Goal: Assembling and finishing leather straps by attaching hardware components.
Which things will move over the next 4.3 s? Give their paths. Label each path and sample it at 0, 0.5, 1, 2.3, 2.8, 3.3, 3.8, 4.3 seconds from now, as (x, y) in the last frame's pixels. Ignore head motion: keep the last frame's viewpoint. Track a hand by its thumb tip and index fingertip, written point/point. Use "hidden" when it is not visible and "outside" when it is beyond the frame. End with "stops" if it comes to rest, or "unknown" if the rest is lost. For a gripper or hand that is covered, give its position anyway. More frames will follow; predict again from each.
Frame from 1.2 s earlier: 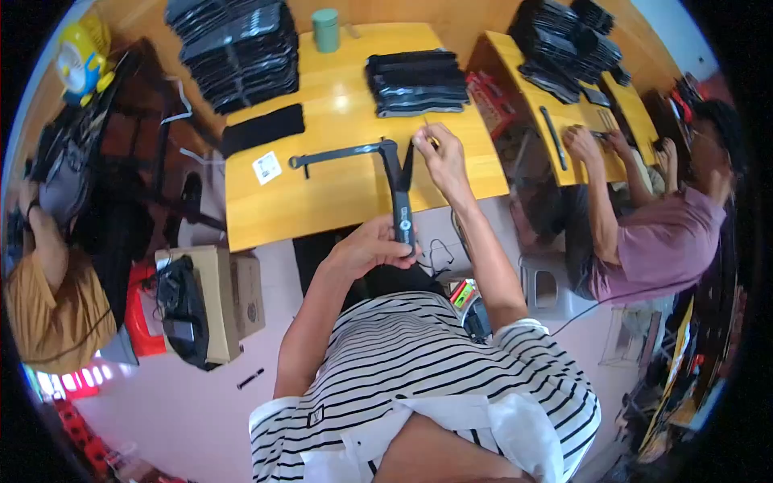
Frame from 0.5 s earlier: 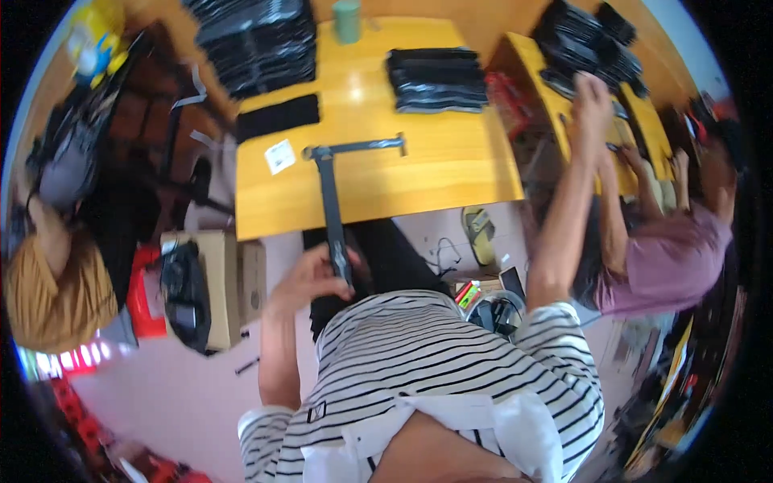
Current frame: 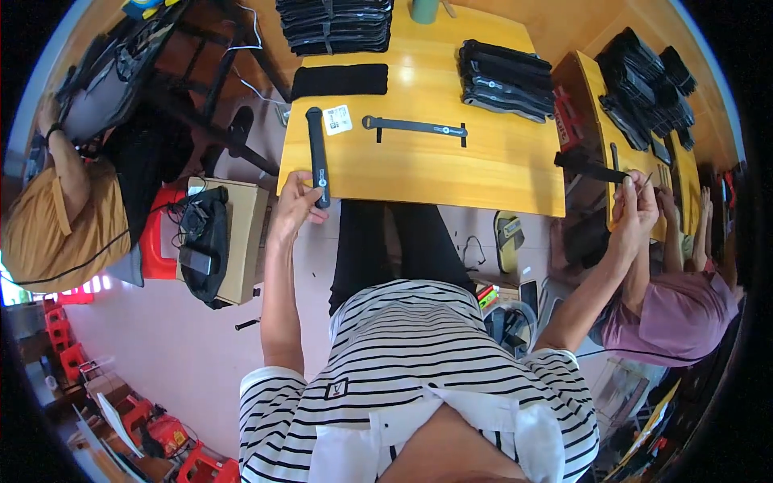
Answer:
thin flexible black strip: (592, 170) (488, 176) (450, 197) (421, 124) stops
thin metal pick tool: (646, 182) (571, 187) (482, 195) (484, 135) stops
left hand: (319, 188)/(316, 181) (390, 208)/(400, 218) (438, 180)/(445, 192) (366, 124)/(363, 126) stops
right hand: (629, 177)/(628, 171) (544, 187)/(542, 180) (466, 200)/(463, 203) (466, 140)/(467, 146) stops

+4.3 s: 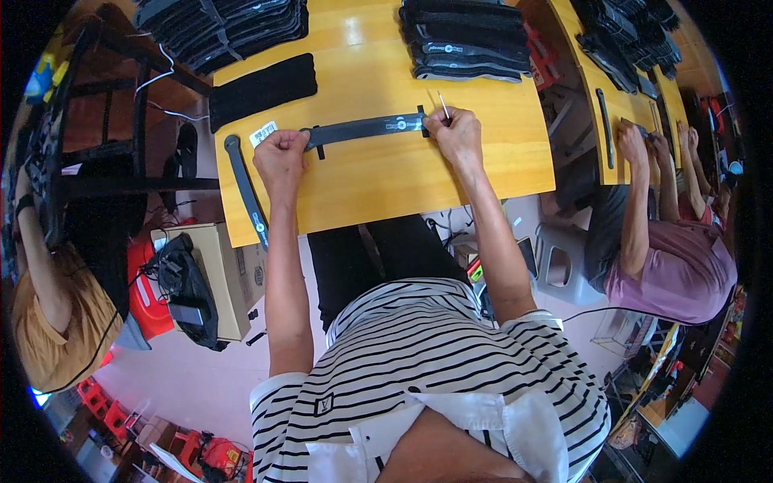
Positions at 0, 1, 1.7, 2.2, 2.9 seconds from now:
thin flexible black strip: (367, 127) (363, 127) (371, 131) (361, 130) (356, 220)
thin metal pick tool: (443, 107) (446, 104) (442, 129) (413, 130) hidden
left hand: (305, 133)/(301, 138) (301, 131)/(297, 137) (368, 149)/(353, 122) (358, 162)/(331, 122) (247, 207)/(221, 202)
right hand: (430, 120)/(434, 126) (428, 118)/(434, 123) (441, 129)/(435, 116) (417, 138)/(418, 117) (546, 352)/(534, 346)

